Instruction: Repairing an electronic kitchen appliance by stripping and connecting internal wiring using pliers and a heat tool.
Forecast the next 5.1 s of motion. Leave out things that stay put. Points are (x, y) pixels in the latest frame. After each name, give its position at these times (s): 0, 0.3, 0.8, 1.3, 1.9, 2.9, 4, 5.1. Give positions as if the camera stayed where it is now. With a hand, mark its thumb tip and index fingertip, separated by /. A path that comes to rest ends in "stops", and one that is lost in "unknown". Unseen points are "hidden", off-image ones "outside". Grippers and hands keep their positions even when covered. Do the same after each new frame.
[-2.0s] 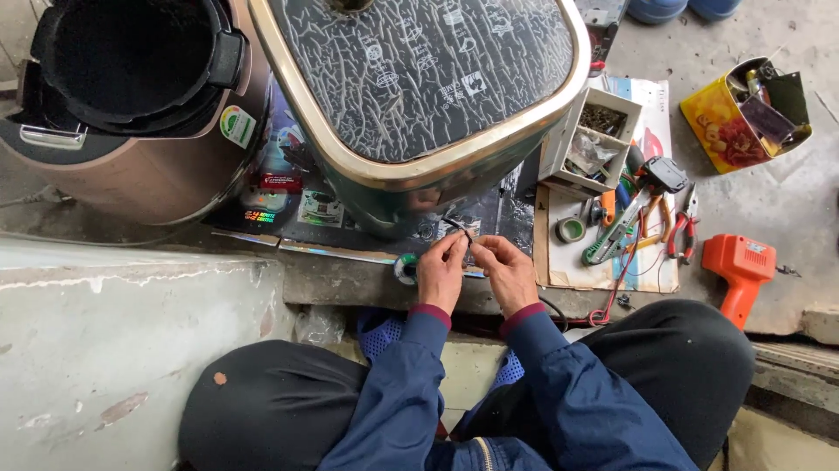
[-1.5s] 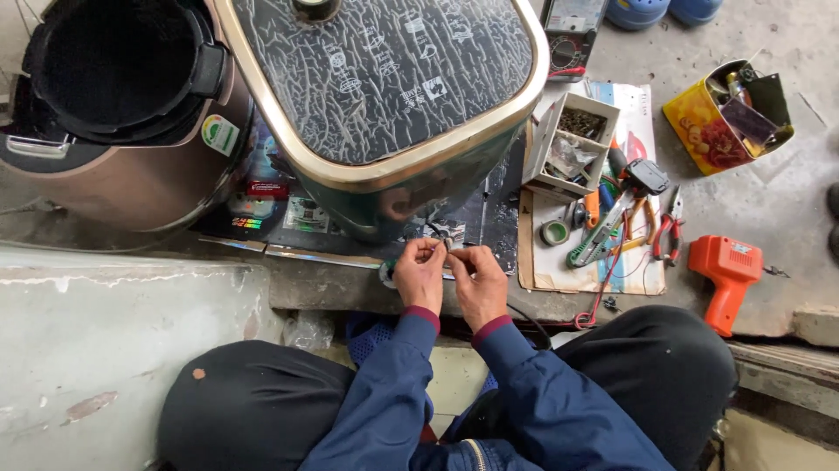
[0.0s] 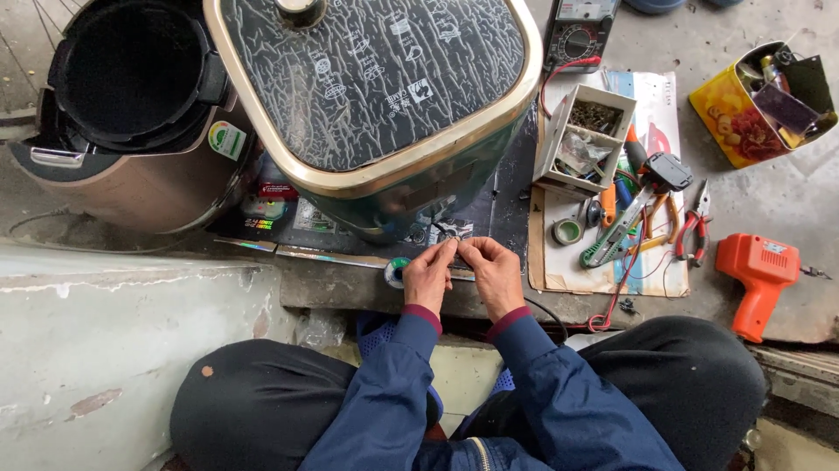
black power cord: (455, 237) (456, 237) (456, 238) (455, 246) (464, 258) (465, 257) (462, 249) (458, 249)
left hand: (455, 244)/(451, 242) (460, 245)/(455, 244) (455, 245)/(454, 239) (452, 242)/(452, 247) (455, 258)/(450, 247) (410, 237)/(423, 242) (443, 239)/(443, 235) (440, 245)/(445, 234)
right hand: (458, 245)/(458, 249) (464, 243)/(460, 248) (463, 246)/(457, 238) (470, 276)/(454, 267) (474, 274)/(471, 259) (475, 274)/(477, 263) (466, 245)/(472, 225) (462, 239)/(462, 241)

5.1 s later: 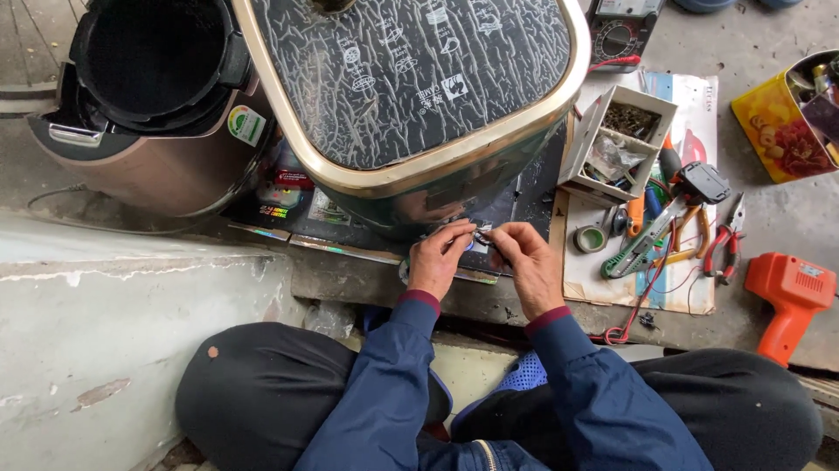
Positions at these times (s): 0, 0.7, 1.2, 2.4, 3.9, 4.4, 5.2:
left hand: (469, 237)/(475, 226) (474, 226)/(476, 223) (476, 230)/(482, 221) (477, 244)/(482, 236) (483, 231)/(472, 231) (477, 235)/(468, 238) (473, 250)/(471, 245)
right hand: (494, 233)/(494, 235) (505, 243)/(502, 232) (498, 240)/(499, 233) (491, 243)/(495, 236) (491, 262)/(484, 250) (484, 263)/(484, 253) (482, 253)/(481, 262)

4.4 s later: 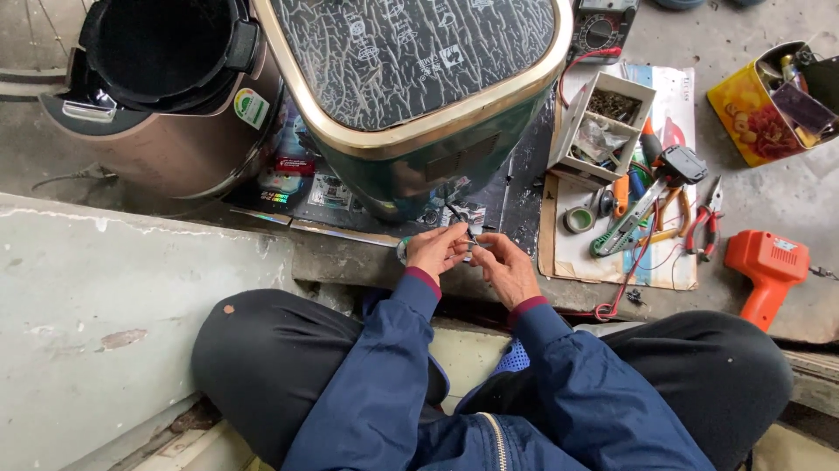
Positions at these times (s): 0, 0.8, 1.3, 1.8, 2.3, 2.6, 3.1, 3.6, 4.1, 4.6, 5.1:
black power cord: (472, 239) (465, 234) (470, 235) (472, 232) (475, 230) (472, 224) (472, 223) (472, 223) (483, 216) (480, 213) (483, 223)
left hand: (468, 225)/(460, 229) (465, 240)/(463, 236) (469, 240)/(467, 233) (469, 238)/(466, 237) (475, 229)/(470, 234) (475, 230)/(472, 236) (477, 227)/(478, 234) (471, 231)/(471, 233) (474, 229)/(477, 222) (472, 223)/(476, 219) (472, 220)/(469, 225)
right hand: (475, 249)/(475, 241) (473, 239)/(472, 248) (475, 240)/(475, 249) (476, 240)/(480, 239) (476, 244)/(477, 232) (477, 239)/(475, 230) (477, 229)/(477, 227) (481, 228)/(484, 235) (483, 225)/(484, 224) (482, 222)/(479, 222) (483, 221)/(484, 226)

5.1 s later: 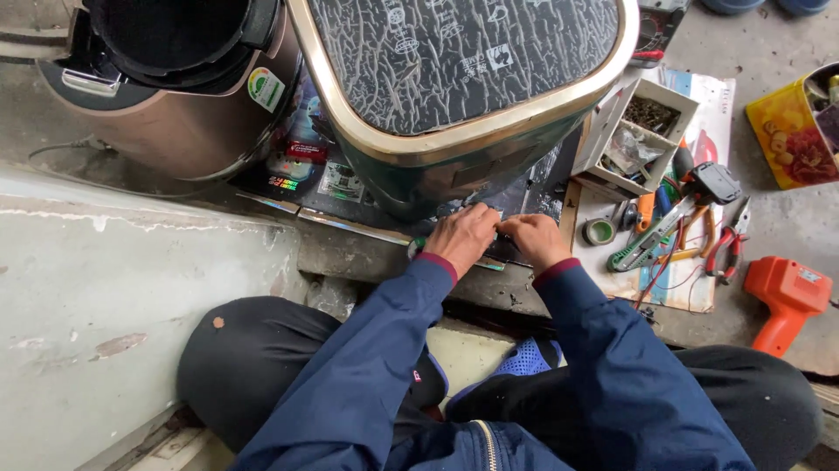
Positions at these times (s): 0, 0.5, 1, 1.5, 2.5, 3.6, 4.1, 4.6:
right hand: (498, 224)/(498, 228) (501, 232)/(500, 223) (501, 229)/(497, 223) (502, 230)/(500, 223) (512, 233)/(513, 233) (504, 243)/(502, 237) (500, 240)/(501, 236) (498, 238)/(498, 232)

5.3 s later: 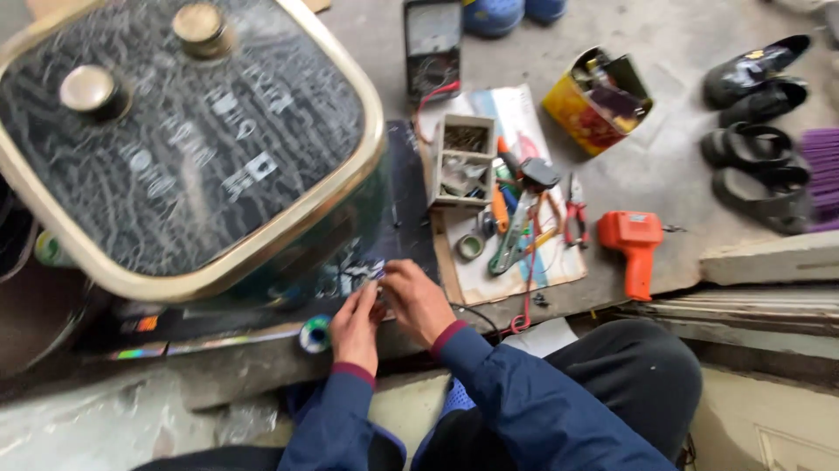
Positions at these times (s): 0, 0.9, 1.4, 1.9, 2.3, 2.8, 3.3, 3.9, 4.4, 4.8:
black power cord: (379, 284) (421, 290) (429, 292) (429, 292) (426, 288) (429, 287) (426, 287) (425, 295) stops
red-handled needle-nose pliers: (575, 212) (572, 178) (575, 299) (396, 340) (399, 323) (392, 323) (385, 323) (406, 322) (399, 327) (403, 321)
right hand: (385, 293)/(381, 288) (567, 181)/(574, 190) (574, 267)/(550, 270) (377, 352)/(402, 372) (387, 330)/(400, 348) (381, 335)/(393, 354) (379, 335)/(392, 366) (396, 339)/(412, 355) (387, 343)/(404, 356) (396, 335)/(414, 341)

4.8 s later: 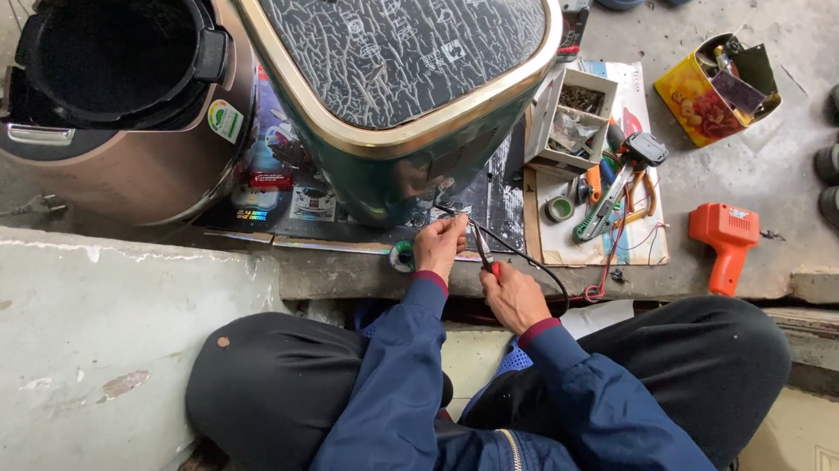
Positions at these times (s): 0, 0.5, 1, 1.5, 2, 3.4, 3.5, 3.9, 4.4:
black power cord: (509, 247) (509, 246) (498, 239) (506, 247) (505, 253) (490, 227) (485, 222) (481, 218) (481, 217)
red-handled needle-nose pliers: (488, 264) (485, 257) (483, 255) (558, 258) (493, 274) (537, 192) stops
right hand: (480, 274)/(491, 286) (476, 270)/(486, 288) (477, 268)/(486, 287) (539, 259)/(543, 279) (499, 288)/(504, 289) (486, 231)/(490, 223) (485, 228)/(487, 222) (486, 225)/(484, 222) (485, 228)/(485, 231)

